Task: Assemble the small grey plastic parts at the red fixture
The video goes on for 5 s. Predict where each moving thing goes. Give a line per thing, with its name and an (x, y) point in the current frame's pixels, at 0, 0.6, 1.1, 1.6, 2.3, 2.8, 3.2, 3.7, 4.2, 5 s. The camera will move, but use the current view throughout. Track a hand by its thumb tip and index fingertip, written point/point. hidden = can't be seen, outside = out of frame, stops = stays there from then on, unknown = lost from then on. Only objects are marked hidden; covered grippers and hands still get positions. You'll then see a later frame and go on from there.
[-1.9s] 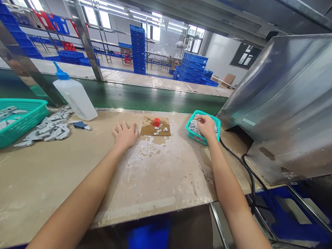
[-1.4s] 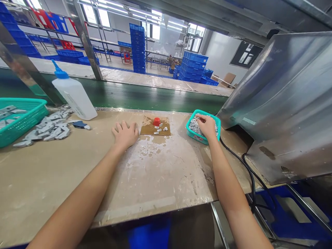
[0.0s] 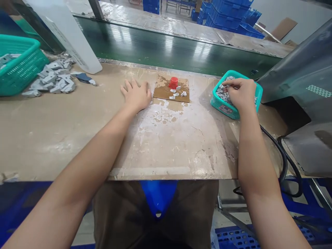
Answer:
blue and grey plastic assembly: (254, 71) (254, 71) (254, 71) (254, 71) (254, 71) (254, 71) (256, 28) (266, 5) outside (114, 25)
small grey plastic part: hidden hidden (227, 83) hidden hidden hidden hidden hidden hidden (172, 72)
right hand: (232, 89)/(221, 85) (226, 90)/(219, 86) (223, 88)/(223, 82) (231, 83)/(225, 83) (231, 87)/(223, 80) (226, 86)/(219, 85) (227, 88)/(219, 85) (229, 87)/(220, 85) (194, 73)/(188, 72) (177, 74)/(173, 79)

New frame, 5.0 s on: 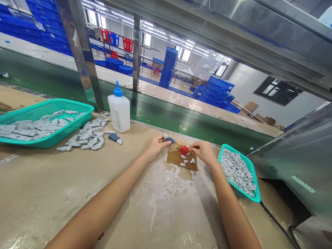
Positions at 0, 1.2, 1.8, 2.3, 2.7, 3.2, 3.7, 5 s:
blue and grey plastic assembly: (169, 140) (177, 142) (178, 142) (172, 138) (177, 122) (184, 126) stops
blue and grey plastic assembly: hidden (238, 143) (238, 143) (238, 143) (238, 143) (238, 143) (229, 140) (169, 136)
small grey plastic part: (188, 147) (184, 142) (181, 142) hidden hidden hidden hidden hidden
left hand: (173, 143)/(171, 139) (179, 145)/(178, 141) (182, 143)/(178, 139) (165, 134)/(165, 133) (164, 120)/(161, 121) (180, 123)/(179, 112) (213, 142)/(216, 138) (172, 136)/(170, 130)
right hand: (192, 149)/(188, 151) (186, 144)/(184, 143) (182, 145)/(179, 143) (212, 145)/(208, 140) (234, 169)/(226, 165) (230, 162)/(227, 158) (233, 161)/(228, 157) (191, 149)/(188, 150)

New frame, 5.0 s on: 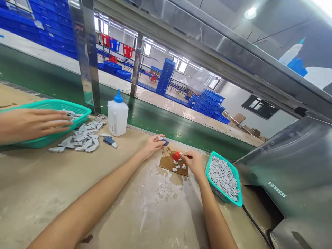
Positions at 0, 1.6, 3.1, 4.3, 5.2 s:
blue and grey plastic assembly: (164, 142) hidden (178, 147) (173, 154) (171, 157)
small grey plastic part: (181, 154) (178, 151) (180, 144) hidden hidden
right hand: (183, 155)/(180, 156) (179, 152)/(177, 150) (179, 153)/(183, 143) (179, 156)/(181, 144) (177, 160)/(174, 144)

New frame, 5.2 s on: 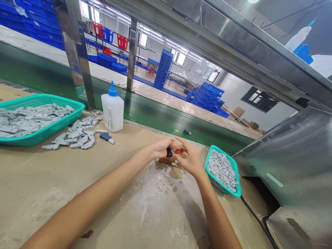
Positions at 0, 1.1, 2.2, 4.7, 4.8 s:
blue and grey plastic assembly: (169, 151) (172, 151) (173, 141) hidden (163, 139)
left hand: (177, 148)/(175, 144) (174, 153)/(178, 144) (177, 143)/(174, 132) unknown
right hand: (176, 154)/(173, 138) (176, 154)/(172, 135) (202, 143)/(211, 126) (297, 225)/(281, 215) outside

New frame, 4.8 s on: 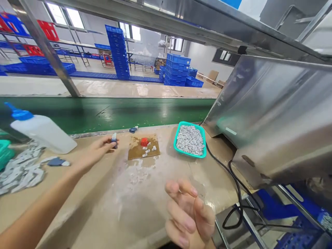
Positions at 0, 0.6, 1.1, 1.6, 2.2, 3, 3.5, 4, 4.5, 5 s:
blue and grey plastic assembly: (114, 141) (99, 178) (98, 176) (90, 170) (111, 120) (63, 121) (63, 121) (63, 121) (63, 121) hidden
blue and grey plastic assembly: (133, 129) (133, 129) (133, 129) (133, 129) (123, 132) (103, 139) (119, 140) (116, 145) (115, 143) (118, 134)
left hand: (116, 144)/(118, 140) (102, 173)/(104, 169) (103, 172)/(105, 167) (109, 163)/(106, 165) (115, 124)/(113, 121) (106, 131)/(105, 130) (130, 135)/(133, 138) (129, 141)/(134, 140) (131, 141)/(132, 144) (126, 128)/(129, 129)

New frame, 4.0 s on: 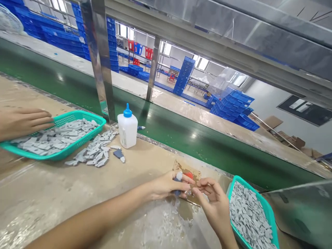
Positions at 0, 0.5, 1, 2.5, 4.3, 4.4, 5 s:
blue and grey plastic assembly: (178, 181) (178, 178) (177, 161) (190, 163) (190, 168) (186, 163) (177, 139)
small grey plastic part: (206, 180) (201, 176) (197, 172) (200, 169) hidden hidden hidden
left hand: (195, 187)/(195, 184) (194, 185)/(191, 187) (188, 160)/(186, 160) (190, 168)/(191, 162) (197, 173)/(195, 166) (191, 161)/(189, 156) (189, 140)/(186, 133)
right hand: (195, 188)/(198, 185) (192, 192)/(191, 189) (199, 177)/(196, 178) (203, 176)/(201, 173) (195, 181)/(205, 169) (203, 180)/(212, 168) (249, 178)/(247, 179)

